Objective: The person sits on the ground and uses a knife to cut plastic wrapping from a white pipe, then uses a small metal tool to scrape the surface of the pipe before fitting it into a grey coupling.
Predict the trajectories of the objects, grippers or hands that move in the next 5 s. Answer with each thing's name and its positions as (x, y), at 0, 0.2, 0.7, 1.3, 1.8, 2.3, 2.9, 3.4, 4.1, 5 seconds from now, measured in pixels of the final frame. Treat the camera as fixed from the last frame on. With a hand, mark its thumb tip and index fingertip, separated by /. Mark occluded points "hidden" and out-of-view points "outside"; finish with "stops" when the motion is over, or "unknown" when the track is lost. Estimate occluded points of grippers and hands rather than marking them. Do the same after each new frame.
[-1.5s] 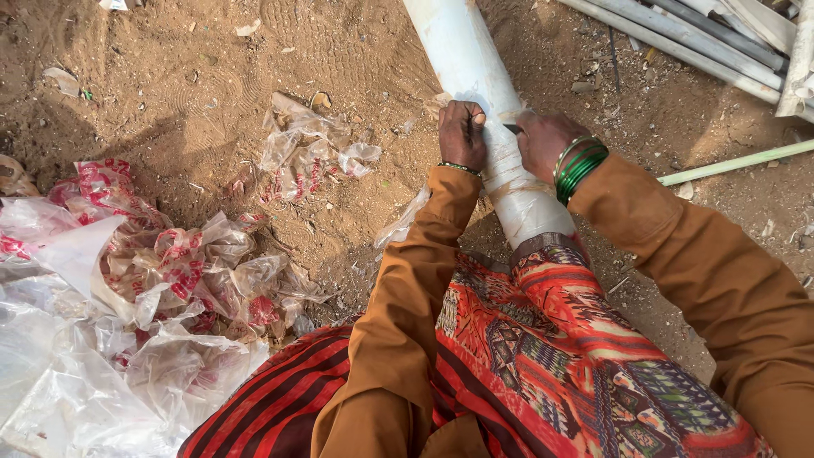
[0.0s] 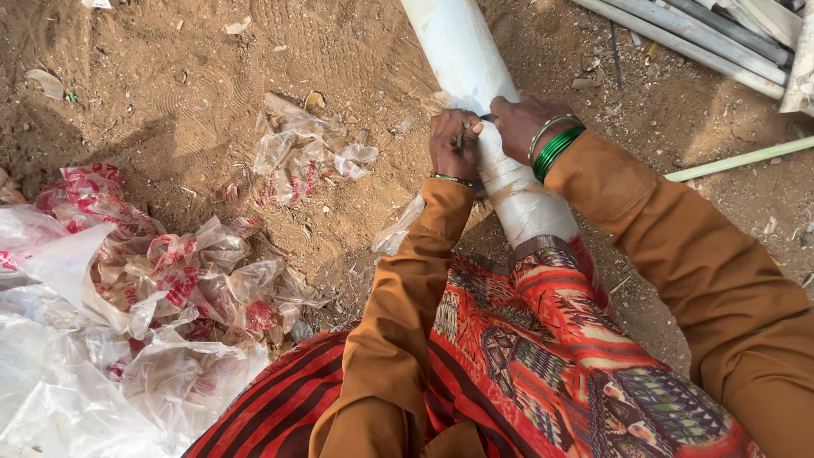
small knife: (491, 118) (504, 140) (506, 130) (527, 107) hidden hidden (515, 105) (531, 122) (505, 114) (493, 128)
left hand: (482, 120)/(475, 123) (480, 120)/(473, 123) (488, 133)/(483, 129) (469, 126)/(469, 129) (490, 129)/(478, 143) (480, 134)/(473, 146) (484, 136)/(476, 150) (474, 140)/(456, 117) (468, 138)/(471, 135) (478, 132)/(475, 134)
right hand: (505, 125)/(508, 115) (518, 152)/(516, 140) (515, 139)/(518, 129) (511, 119)/(532, 97) (497, 111)/(518, 94) (497, 102)/(514, 87) (500, 99)/(513, 89) (520, 111)/(533, 99) (516, 117)/(517, 110) (517, 135)/(500, 123)

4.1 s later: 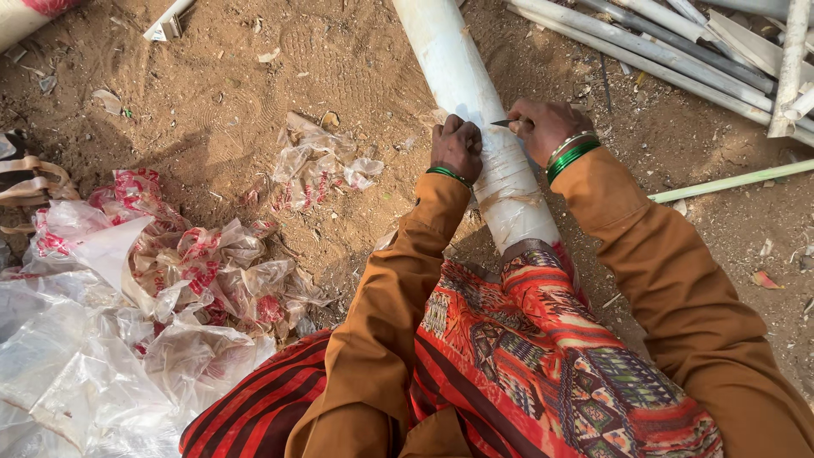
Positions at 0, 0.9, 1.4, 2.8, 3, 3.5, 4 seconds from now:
small knife: (509, 122) (497, 135) (550, 156) (566, 125) (506, 141) (530, 154) (557, 148)
left hand: (475, 145)/(478, 142) (484, 139)/(481, 141) (495, 164)/(496, 144) (481, 158)/(476, 152) (482, 159)/(478, 147) (482, 161)/(481, 152) (502, 181)/(491, 143)
right hand: (519, 125)/(521, 119) (519, 142)/(504, 131) (547, 162)/(550, 153) (550, 116)/(552, 114) (497, 147)/(501, 135) (522, 151)/(521, 148) (539, 153)/(549, 134)

